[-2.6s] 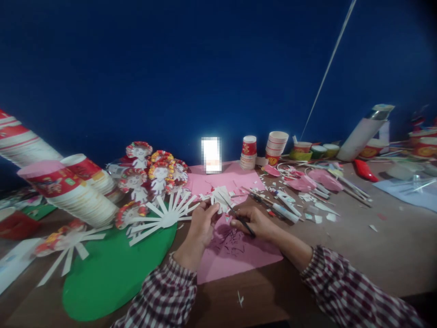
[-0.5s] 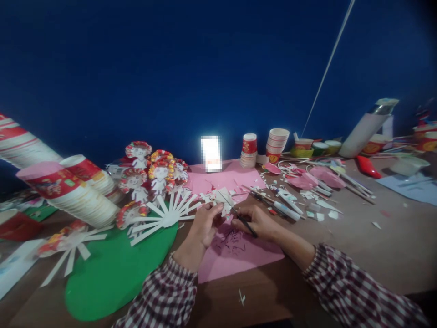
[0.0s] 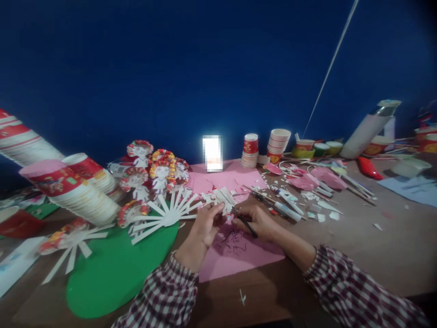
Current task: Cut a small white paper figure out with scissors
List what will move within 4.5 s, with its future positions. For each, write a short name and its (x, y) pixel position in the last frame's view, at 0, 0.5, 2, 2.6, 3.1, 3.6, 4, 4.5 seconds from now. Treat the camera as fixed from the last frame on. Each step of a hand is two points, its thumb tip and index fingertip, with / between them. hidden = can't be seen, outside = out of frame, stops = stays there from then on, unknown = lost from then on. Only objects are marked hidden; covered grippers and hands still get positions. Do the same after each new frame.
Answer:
small white paper figure: (224, 200) (225, 200) (229, 206) (230, 208) stops

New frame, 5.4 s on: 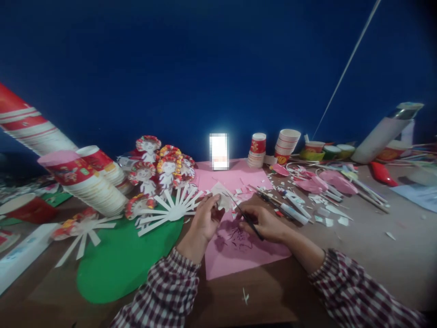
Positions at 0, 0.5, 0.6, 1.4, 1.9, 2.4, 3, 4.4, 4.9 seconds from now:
small white paper figure: (223, 198) (219, 200) (220, 199) (227, 201) (232, 205) (225, 201) (215, 198) stops
left hand: (221, 196)/(214, 196) (220, 194)/(214, 194) (221, 194)/(215, 194) (226, 197)/(221, 196) (233, 199)/(226, 201) (226, 196)/(220, 198) (214, 191)/(210, 193) (218, 193)/(213, 195) (218, 193)/(214, 195)
right hand: (239, 227)/(238, 222) (238, 230)/(241, 228) (237, 231)/(243, 230) (236, 229)/(245, 229) (238, 224)/(243, 228) (237, 231)/(244, 232) stops

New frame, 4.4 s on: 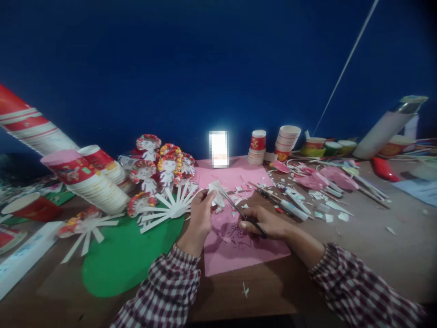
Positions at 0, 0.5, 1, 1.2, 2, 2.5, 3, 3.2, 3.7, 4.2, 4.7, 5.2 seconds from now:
small white paper figure: (217, 195) (218, 195) (218, 196) (218, 196) (220, 196) (222, 196) (229, 201) (232, 203) stops
left hand: (218, 190)/(213, 192) (218, 190)/(214, 193) (218, 191)/(215, 193) (218, 190)/(215, 194) (221, 191)/(217, 194) (223, 192)/(221, 195) (229, 196)/(227, 200) (232, 198)/(229, 200) stops
right hand: (238, 230)/(246, 230) (238, 230)/(246, 230) (237, 230)/(246, 230) (236, 230)/(246, 230) (238, 229)/(245, 230) (237, 227)/(244, 230) (237, 225)/(243, 227) (237, 223)/(244, 226) (238, 221)/(241, 225) stops

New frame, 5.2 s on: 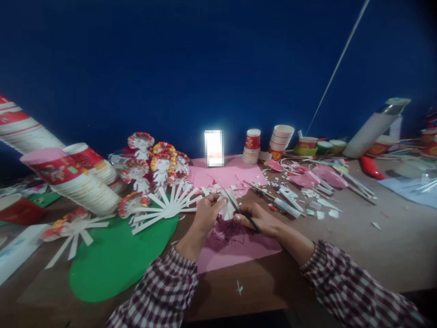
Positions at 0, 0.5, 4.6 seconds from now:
black-handled scissors: (238, 210) (238, 209) (233, 227)
right hand: (233, 218)/(234, 224) (233, 219)/(236, 225) (229, 207)/(229, 207)

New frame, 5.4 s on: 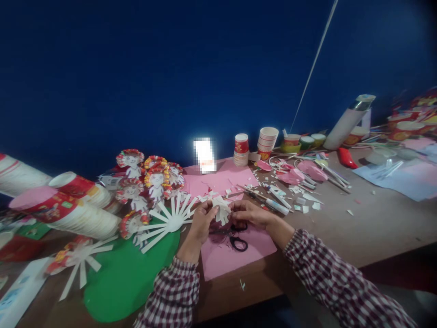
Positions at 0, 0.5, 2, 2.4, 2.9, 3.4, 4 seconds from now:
left hand: (220, 206)/(218, 206) (222, 207)/(221, 205) (225, 213)/(228, 208) (225, 212)/(228, 206) (225, 211)/(227, 205) (222, 209)/(225, 203) (223, 209)/(223, 203)

